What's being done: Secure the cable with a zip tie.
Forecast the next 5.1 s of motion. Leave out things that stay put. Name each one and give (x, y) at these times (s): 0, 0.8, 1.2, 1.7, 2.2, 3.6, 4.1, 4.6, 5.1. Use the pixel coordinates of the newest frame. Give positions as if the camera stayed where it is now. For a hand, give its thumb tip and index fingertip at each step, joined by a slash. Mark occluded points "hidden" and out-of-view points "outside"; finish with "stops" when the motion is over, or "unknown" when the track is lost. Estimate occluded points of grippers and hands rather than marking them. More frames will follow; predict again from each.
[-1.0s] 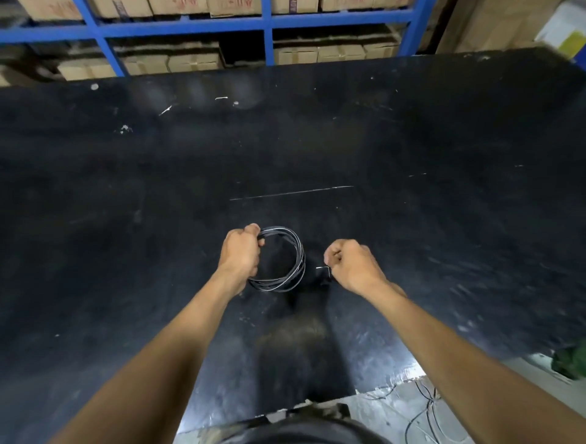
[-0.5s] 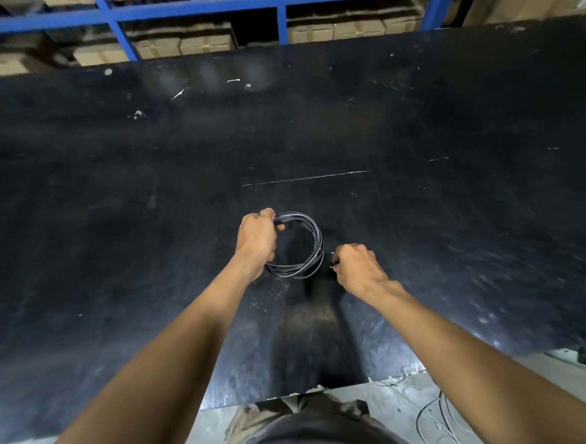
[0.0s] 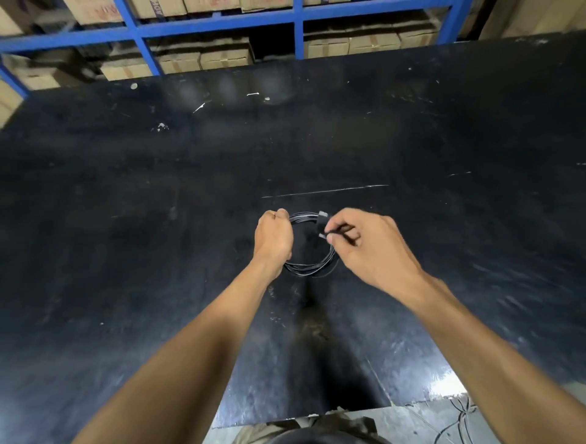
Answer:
coiled black cable: (309, 244) (315, 246) (313, 246) (316, 254) (320, 260) (336, 241) (341, 238) (332, 238) (324, 236)
black strap tie with metal buckle: (323, 223) (314, 212) (316, 209) (331, 224) (328, 225) (359, 223) (368, 260) (357, 256) (342, 265)
black strap tie with metal buckle: hidden hidden hidden (376, 277) (376, 277) (376, 277) (380, 277) (383, 278) (393, 230)
left hand: (279, 217)/(282, 224) (292, 208)/(300, 216) (301, 202)/(307, 212) (318, 210)/(318, 227) (318, 212)/(316, 229) (324, 210)/(329, 221) (313, 210)/(317, 223) (305, 218)/(303, 219) (302, 202)/(310, 213)
right hand: (332, 235)/(326, 233) (328, 229)/(324, 222) (324, 222)/(322, 218) (336, 221)/(331, 224) (334, 219)/(335, 212) (354, 221)/(351, 228) (363, 240)/(360, 245) (389, 291)/(379, 272) (384, 233)/(384, 230)

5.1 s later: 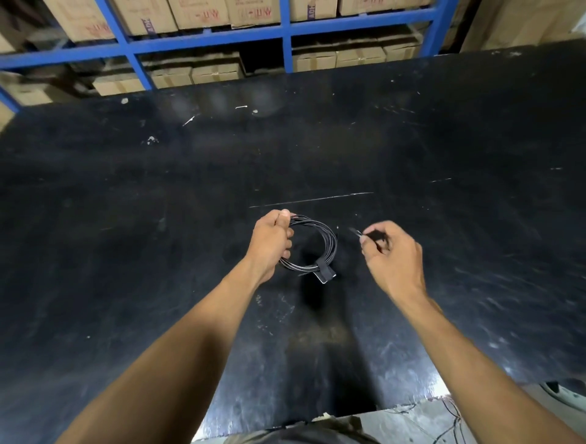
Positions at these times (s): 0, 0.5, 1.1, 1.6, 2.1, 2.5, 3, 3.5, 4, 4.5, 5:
coiled black cable: (307, 244) (315, 243) (326, 248) (322, 254) (318, 261) (318, 264) (318, 271) (315, 273) (245, 235) (242, 190) (240, 168)
black strap tie with metal buckle: (324, 271) (336, 278) (336, 284) (333, 289) (314, 294) (310, 291) (305, 303) (305, 308) (248, 264) (250, 207) (247, 183)
black strap tie with metal buckle: (370, 236) (333, 237) (344, 234) (331, 227) (327, 227) (330, 232) (329, 240) (325, 239) (242, 205) (233, 163) (234, 146)
left hand: (285, 211)/(293, 221) (299, 211)/(304, 218) (309, 208)/(319, 219) (314, 220)/(318, 229) (320, 221)/(324, 229) (322, 227)/(321, 218) (317, 223)/(305, 216) (301, 220)/(296, 238) (208, 209)/(223, 220) (210, 174)/(219, 177) (220, 167)/(222, 162)
right hand: (364, 239)/(363, 237) (332, 245)/(329, 238) (348, 240)/(340, 229) (348, 243)/(336, 234) (334, 232)/(331, 231) (332, 231)/(338, 231) (331, 237)/(335, 237) (324, 236)/(322, 245) (260, 236)/(261, 239) (260, 188)/(276, 179) (252, 167)/(257, 166)

